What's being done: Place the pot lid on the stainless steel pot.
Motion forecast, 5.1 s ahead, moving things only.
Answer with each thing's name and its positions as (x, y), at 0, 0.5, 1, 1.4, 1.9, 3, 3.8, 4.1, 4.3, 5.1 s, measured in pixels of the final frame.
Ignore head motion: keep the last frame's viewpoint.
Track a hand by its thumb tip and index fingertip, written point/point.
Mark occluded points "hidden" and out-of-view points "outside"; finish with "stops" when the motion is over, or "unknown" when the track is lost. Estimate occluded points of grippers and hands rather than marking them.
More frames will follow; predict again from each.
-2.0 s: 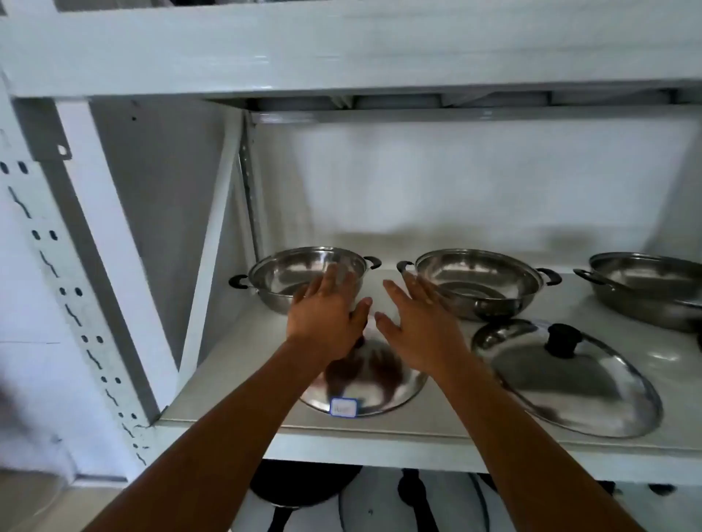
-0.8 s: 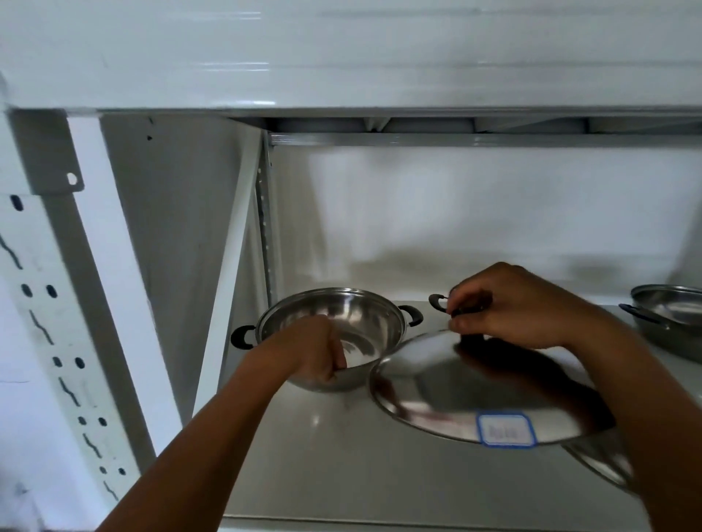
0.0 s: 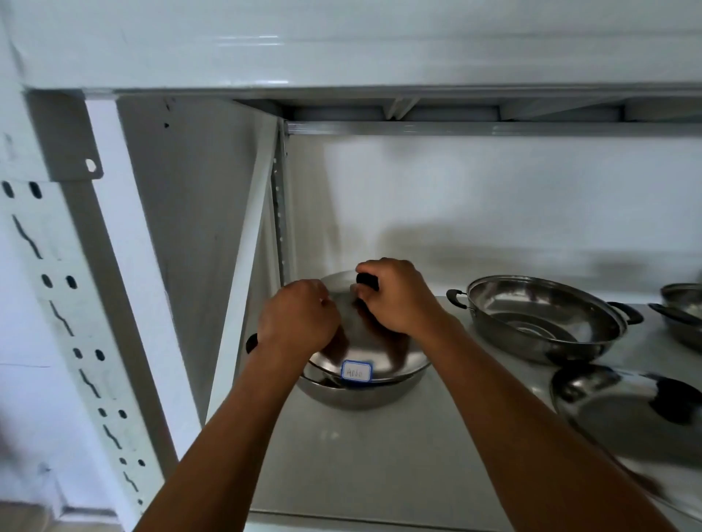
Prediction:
steel lid with blue sticker: (356, 327) (357, 349) (330, 332) stops
steel lid with black knob: (642, 428) (642, 428) (642, 428) (673, 460) (670, 461) (620, 332) (576, 349) (562, 336) stops
stainless steel two-handled pot: (544, 318) (544, 318) (544, 318) (544, 318) (548, 312) (521, 386) stops
left hand: (324, 303)/(329, 297) (341, 307)/(347, 297) (409, 312)/(418, 279) (587, 346)/(583, 334) (601, 344)/(600, 350) (679, 390)/(680, 388) (587, 330)/(589, 330) (691, 346)/(675, 338) outside outside
right hand: (357, 286)/(359, 281) (345, 298)/(354, 303) (420, 305)/(413, 282) (606, 362)/(578, 335) (675, 399)/(653, 388) (631, 286)/(623, 274) (576, 308)/(565, 292) (688, 321)/(670, 297) outside outside

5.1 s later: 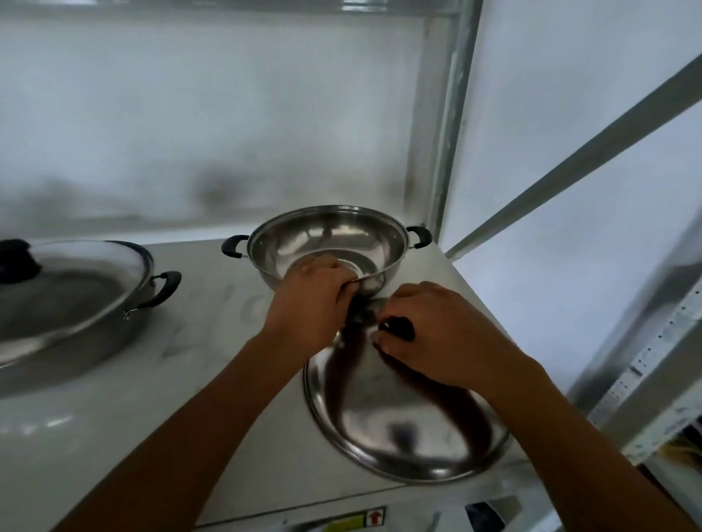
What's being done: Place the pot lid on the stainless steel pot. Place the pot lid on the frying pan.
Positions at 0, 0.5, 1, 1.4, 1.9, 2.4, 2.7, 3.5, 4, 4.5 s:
steel lid with black knob: (404, 395) (386, 419) (354, 306) (322, 269) (311, 276) (304, 281) (304, 281) hidden hidden hidden
stainless steel two-handled pot: (328, 247) (319, 250) (235, 270) (319, 329) (319, 329) (319, 329) (319, 329) hidden hidden hidden
left hand: (350, 281)/(353, 282) (307, 309)/(307, 299) (288, 327)/(297, 306) (227, 300)/(235, 287) (251, 289)/(258, 282) (266, 313)/(265, 287) (171, 465)/(189, 412) outside outside outside
right hand: (372, 333)/(384, 332) (348, 303)/(361, 311) (333, 217)/(349, 225) (303, 217)/(312, 205) (293, 232)/(301, 223) (318, 234)/(324, 217) (271, 420)/(277, 390) outside outside outside

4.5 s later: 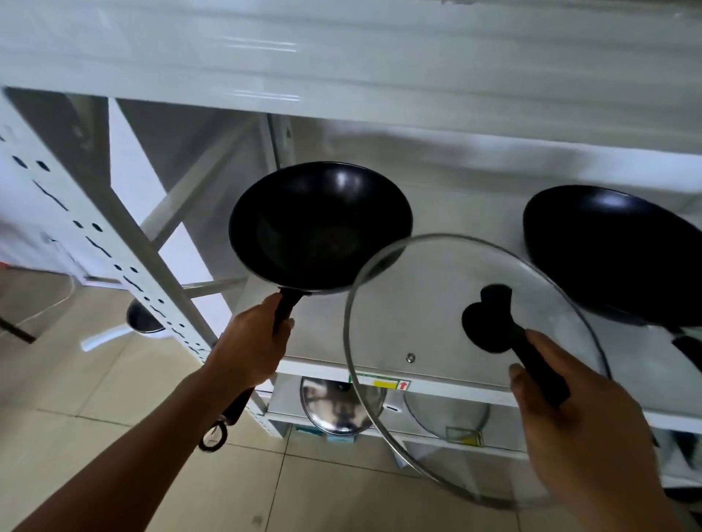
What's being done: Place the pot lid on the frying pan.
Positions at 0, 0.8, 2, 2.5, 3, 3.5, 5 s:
glass lid with black lever handle: (477, 367) (351, 250) (344, 250) (354, 253) (349, 245) (352, 247) (484, 234)
black frying pan with ring-tipped handle: (320, 227) (343, 270) (343, 269) (351, 271) (346, 263) (349, 265) (362, 255)
left hand: (290, 315)/(288, 300) (314, 350)/(312, 354) (327, 351)/(319, 359) (332, 347)/(324, 354) (330, 341)/(322, 347) (332, 337)/(324, 344) outside
right hand: (508, 373)/(500, 334) (361, 230)/(362, 226) (364, 223)/(361, 214) (367, 225)/(367, 214) (364, 220)/(363, 202) (366, 218)/(363, 200) outside

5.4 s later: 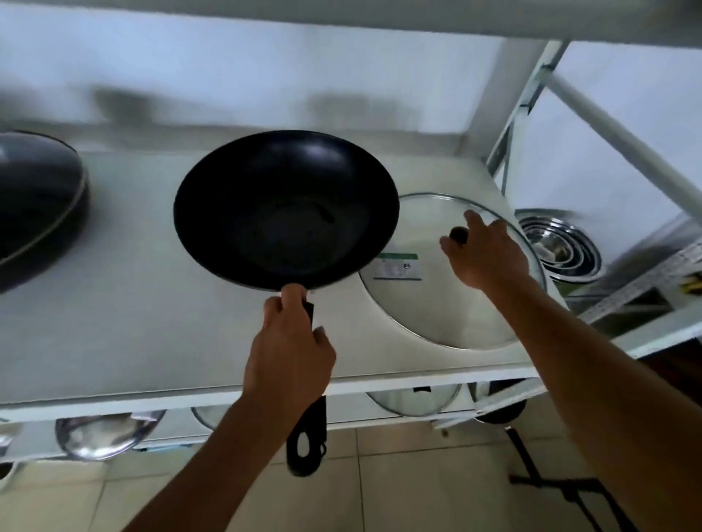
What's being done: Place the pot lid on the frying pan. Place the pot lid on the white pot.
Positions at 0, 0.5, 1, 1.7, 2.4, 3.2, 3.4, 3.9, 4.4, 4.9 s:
glass lid with dark round knob: (452, 271) (507, 293) (517, 249) (297, 216) (290, 217) (209, 222) (209, 222) hidden hidden hidden
black frying pan with slotted handle: (286, 210) (287, 209) (290, 215) (301, 239) (293, 237) (164, 283) (164, 283) hidden hidden hidden
small steel lid with black knob: (106, 434) (106, 434) (106, 434) (106, 434) (106, 434) (106, 434) (106, 434) (108, 416) (98, 438) (48, 413)
small stainless steel two-handled pot: hidden hidden hidden hidden hidden hidden hidden (76, 337) (79, 335) outside
left hand: (323, 325)/(309, 296) (300, 311)/(294, 297) (281, 324)/(281, 306) (294, 325)/(270, 306) (285, 323)/(254, 296) (29, 498)/(22, 516) (57, 454)/(55, 459) (44, 388)/(54, 389) (62, 354)/(74, 355) (39, 429)/(37, 441)
right hand: (445, 238)/(467, 222) (494, 245)/(514, 250) (514, 191)/(532, 206) (275, 169)/(297, 166) (277, 194)/(314, 156) (77, 511)/(91, 506) (90, 460)/(106, 451) (82, 409)/(97, 383) (78, 425)/(91, 403) (46, 392)/(65, 377)

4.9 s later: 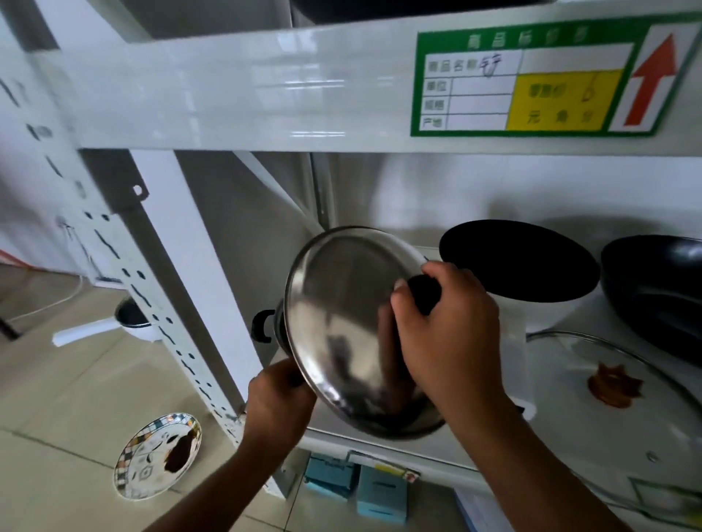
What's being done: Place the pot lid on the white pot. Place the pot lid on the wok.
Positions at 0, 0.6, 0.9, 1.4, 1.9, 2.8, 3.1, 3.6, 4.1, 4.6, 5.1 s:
small steel lid with black knob: (371, 331) (342, 318) (353, 321) (352, 315) (333, 305) stops
small stainless steel two-handled pot: (281, 327) (349, 372) (353, 378) (347, 375) (334, 375) stops
glass lid with gold crown knob: (614, 417) (614, 417) (614, 417) (614, 417) (614, 417) outside (641, 309) (548, 290) (545, 292) stops
white pot with long handle: (519, 274) (519, 274) (519, 274) (519, 274) (519, 274) (531, 278) (546, 304) (546, 324) (530, 325) stops
left hand: (316, 374)/(315, 392) (282, 354)/(284, 355) (292, 355)/(296, 359) (288, 343)/(291, 349) (455, 318)/(442, 313) (527, 353)/(503, 325) (574, 403)/(526, 345) (580, 413)/(530, 350) (600, 421)/(553, 350) outside outside
right hand: (400, 280)/(417, 269) (328, 284)/(339, 281) (337, 289)/(345, 285) (348, 285)/(352, 276) (521, 285)/(522, 280) outside (647, 258)/(666, 253) (540, 260)/(545, 257) (547, 266)/(548, 259) outside outside

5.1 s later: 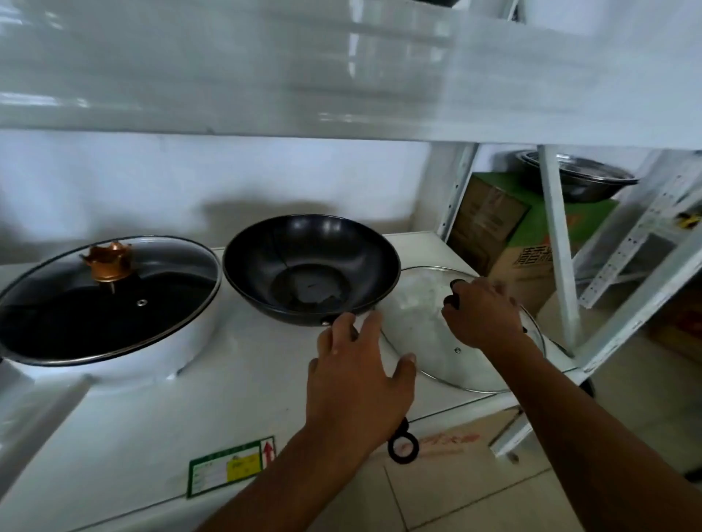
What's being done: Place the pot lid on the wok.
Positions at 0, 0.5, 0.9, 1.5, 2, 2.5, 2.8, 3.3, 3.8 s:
black wok: (311, 269) (318, 270) (317, 262) (332, 289) (331, 291) stops
glass wok lid with black handle: (461, 329) (469, 334) (495, 320) (351, 259) (342, 276) (338, 275) (335, 271) (336, 277) (337, 277)
left hand: (414, 353)/(380, 305) (385, 376)/(373, 343) (355, 364)/(342, 341) (377, 411)/(369, 361) (365, 376)/(357, 380) (374, 378)/(363, 380) (370, 374)/(361, 375) stops
right hand: (448, 307)/(456, 304) (477, 299)/(479, 310) (521, 280)/(518, 292) (364, 223)/(366, 229) (354, 240)/(358, 243) (350, 241)/(359, 255) (346, 240)/(353, 254) (347, 241)/(345, 245) (347, 251)/(349, 237)

